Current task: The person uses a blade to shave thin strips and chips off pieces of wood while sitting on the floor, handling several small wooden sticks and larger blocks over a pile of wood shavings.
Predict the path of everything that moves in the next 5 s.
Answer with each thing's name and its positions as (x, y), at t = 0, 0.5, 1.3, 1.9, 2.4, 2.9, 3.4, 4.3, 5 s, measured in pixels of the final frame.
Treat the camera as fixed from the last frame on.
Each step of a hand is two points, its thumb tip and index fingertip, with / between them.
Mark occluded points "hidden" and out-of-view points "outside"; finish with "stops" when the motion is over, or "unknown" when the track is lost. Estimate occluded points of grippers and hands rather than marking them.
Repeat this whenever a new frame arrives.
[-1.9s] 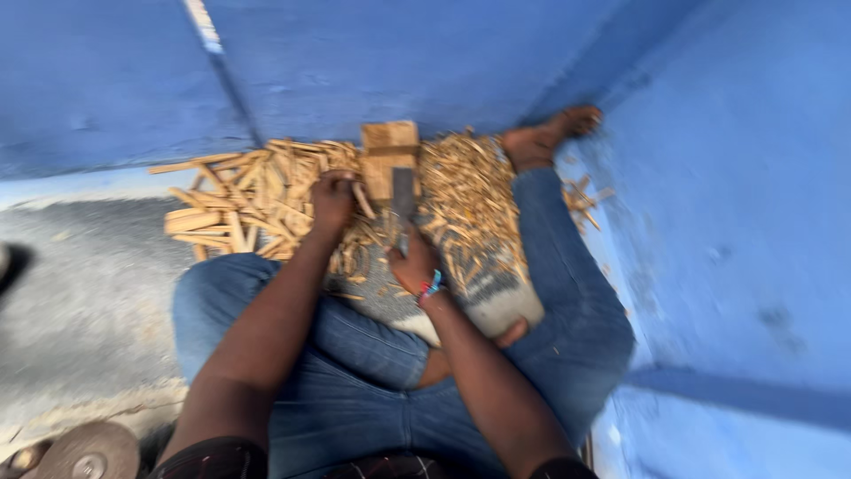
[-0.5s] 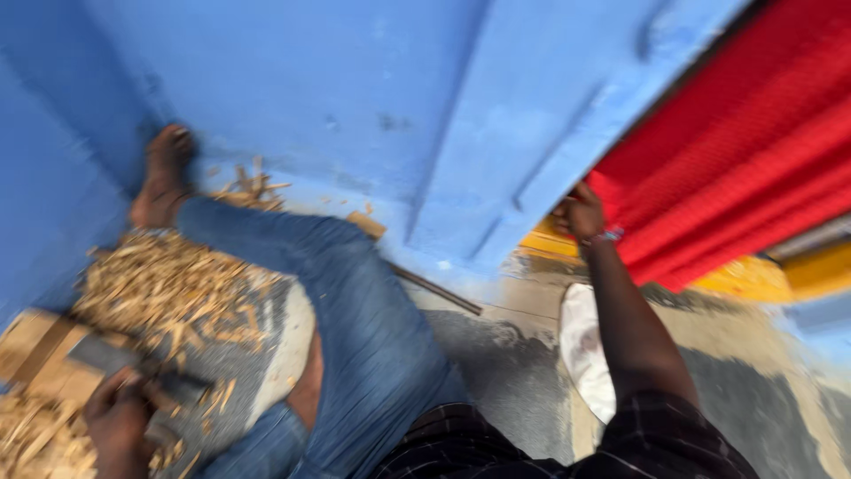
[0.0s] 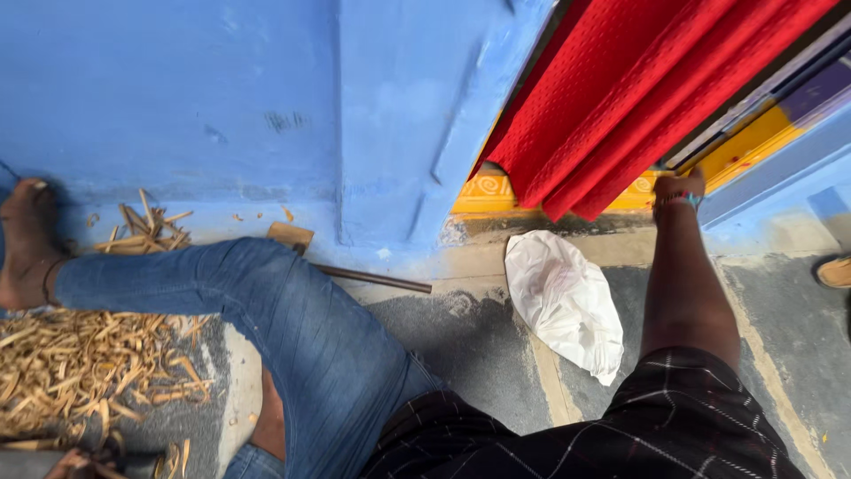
wide flat chisel: hidden hidden outside outside (25, 471) (57, 432) (65, 430) (93, 424) (102, 421)
thin wooden stick: hidden hidden (82, 442) (21, 458) (9, 453) outside outside outside outside
right hand: (675, 180)/(689, 168) (652, 184)/(680, 173) (170, 402)/(142, 394) outside outside (101, 446)/(87, 430) (118, 439)/(100, 423) (128, 440)/(114, 412) (137, 440)/(119, 398)

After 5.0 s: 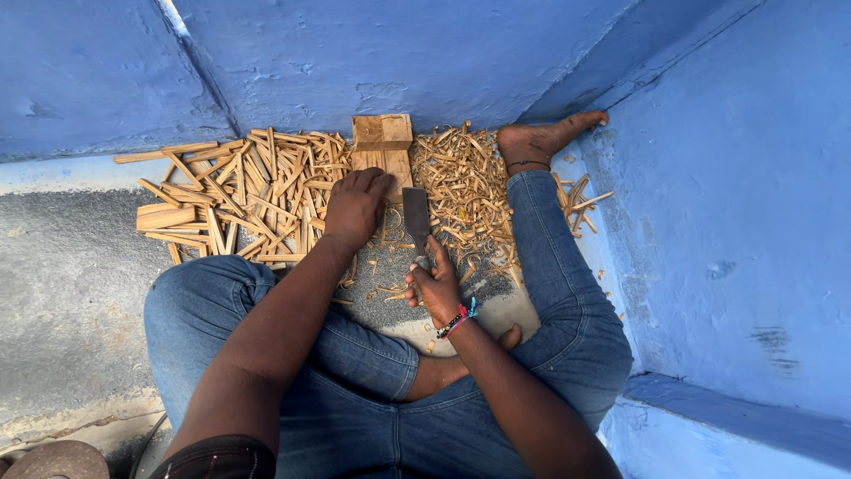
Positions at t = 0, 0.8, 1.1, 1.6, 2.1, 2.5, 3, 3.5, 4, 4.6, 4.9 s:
wide flat chisel: (419, 237) (415, 232) (417, 233) (421, 220) (419, 230) (418, 237) (398, 236) (396, 204) (388, 192) (423, 225) (415, 227)
left hand: (381, 204)/(389, 176) (380, 197)/(381, 189) (384, 202)/(392, 177) (378, 208)/(390, 183) (377, 205)/(382, 196) (402, 209)/(402, 185) (436, 247)/(428, 250) (433, 196)/(422, 208) (351, 176)/(361, 172) (381, 205)/(389, 191) (378, 206)/(384, 196)
right hand: (412, 267)/(430, 237) (413, 265)/(425, 237) (414, 266)/(426, 239) (414, 261)/(429, 227) (416, 263)/(427, 234) (415, 270)/(425, 240) (403, 280)/(400, 279) (396, 235)/(395, 239) (387, 223)/(397, 194) (419, 256)/(430, 227) (414, 261)/(424, 230)

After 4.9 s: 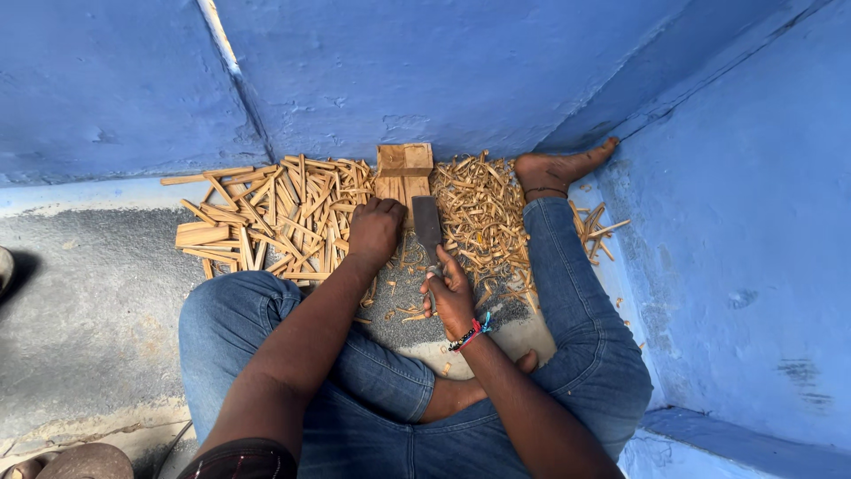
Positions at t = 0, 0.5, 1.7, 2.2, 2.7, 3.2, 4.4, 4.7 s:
wide flat chisel: (429, 243) (415, 254) (413, 214) (457, 220) (453, 234) (443, 233) (430, 239) (430, 238)
left hand: (394, 223)/(401, 213) (443, 253)/(443, 251) (399, 194)/(403, 189) (406, 216)/(405, 202) (400, 204)/(409, 199) (400, 223)/(409, 207) (395, 216)/(400, 201) (394, 218)/(400, 203)
right hand: (428, 276)/(438, 247) (421, 294)/(422, 276) (417, 240)/(420, 218) (454, 251)/(467, 220) (460, 249)/(459, 230) (443, 252)/(448, 233) (434, 261)/(437, 240) (431, 261)/(435, 239)

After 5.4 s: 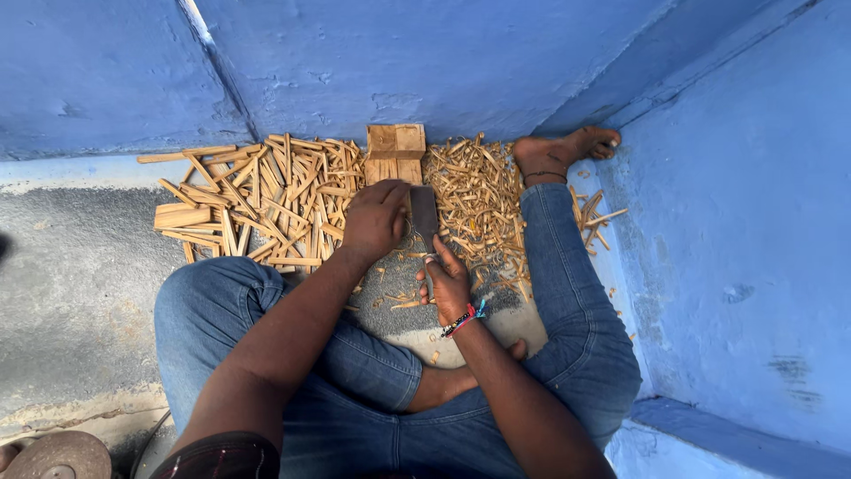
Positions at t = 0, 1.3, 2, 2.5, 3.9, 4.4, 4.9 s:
wide flat chisel: (427, 234) (417, 222) (432, 220) (429, 226) (408, 218) (410, 225) (409, 212)
left hand: (397, 215)/(406, 189) (436, 193)/(433, 202) (390, 209)/(396, 199) (397, 213)/(395, 201) (447, 212)/(439, 222) (456, 220)/(443, 229) (448, 208)/(436, 219)
right hand: (425, 261)/(432, 235) (417, 237)/(417, 225) (425, 249)/(439, 224) (422, 252)/(435, 228) (412, 245)/(408, 248) (418, 257)/(416, 260) (416, 244)/(415, 246)

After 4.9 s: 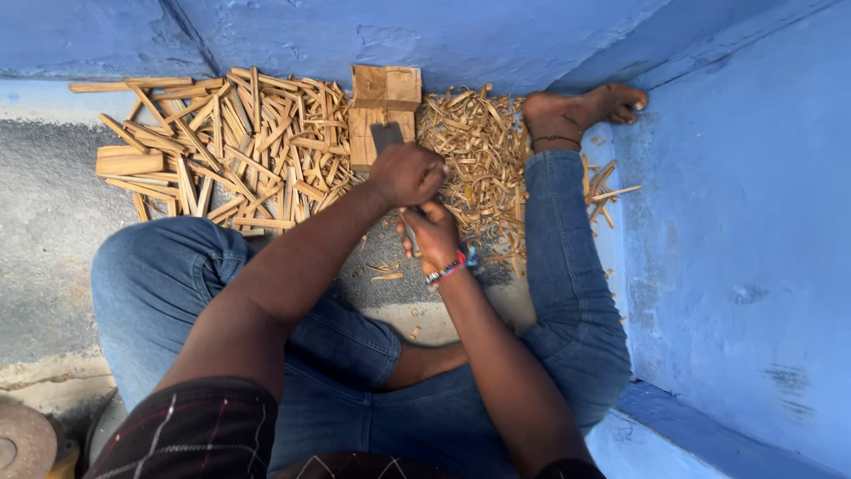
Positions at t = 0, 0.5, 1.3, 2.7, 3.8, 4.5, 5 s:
wide flat chisel: (396, 173) (429, 179) (408, 187) hidden (397, 178) (389, 165) (391, 171)
thin wooden stick: (384, 118) (398, 133) (426, 165) hidden hidden hidden hidden
left hand: (441, 170)/(426, 182) (399, 139)/(399, 133) (410, 174)/(413, 161) (501, 212)/(513, 178) (273, 100)/(269, 79) (232, 84)/(233, 99) (272, 141)/(260, 125)
right hand: (402, 211)/(401, 212) (420, 201)/(429, 177) (403, 207)/(416, 175) (401, 221)/(416, 185) (393, 214)/(405, 195) (389, 207)/(398, 190) (393, 213)/(403, 192)

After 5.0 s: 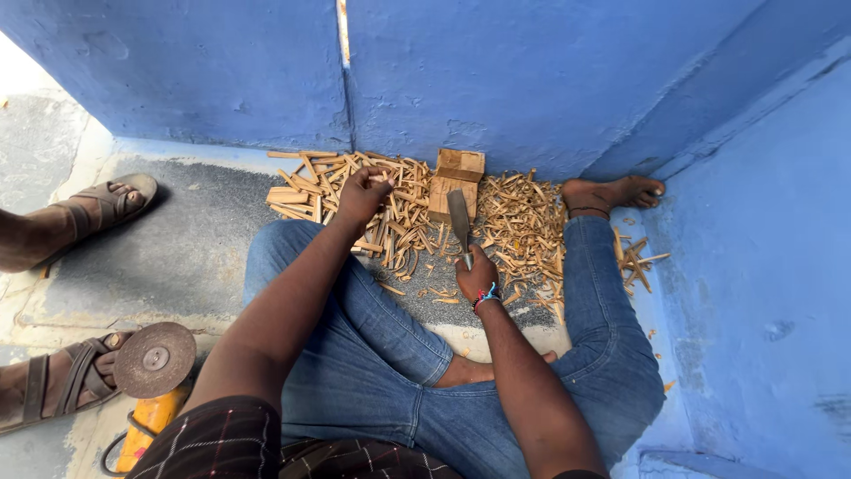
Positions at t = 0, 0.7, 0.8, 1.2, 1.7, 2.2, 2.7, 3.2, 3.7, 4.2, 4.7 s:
wide flat chisel: (461, 229) (465, 229) (465, 229) (463, 224) (463, 222) (463, 221) (465, 225) (460, 224) (461, 230) (494, 235) (492, 235)
pale wooden stick: hidden hidden hidden hidden hidden hidden hidden (305, 177) (366, 155) (453, 211) (451, 207)
wide flat wood piece: (289, 197) (289, 197) (289, 197) (294, 197) (302, 198) (309, 198) (317, 212) stops
left hand: (392, 183)/(387, 175) (415, 216)/(402, 209) (406, 207)/(398, 205) (302, 162)/(304, 150) (300, 174)/(277, 164) (317, 168)/(313, 155) (314, 196)/(298, 184) (305, 172)/(301, 172) (354, 147)/(358, 153) (447, 188)/(448, 191) (449, 191)/(453, 185)
right hand: (458, 260)/(468, 247) (460, 259)/(471, 246) (460, 258)/(469, 247) (457, 255)/(465, 251) (455, 252)/(464, 249) (456, 251)/(464, 249) (459, 252)/(467, 247) (455, 254)/(463, 251) (456, 258)/(463, 256) (474, 258)/(476, 259) (477, 257)/(476, 257)

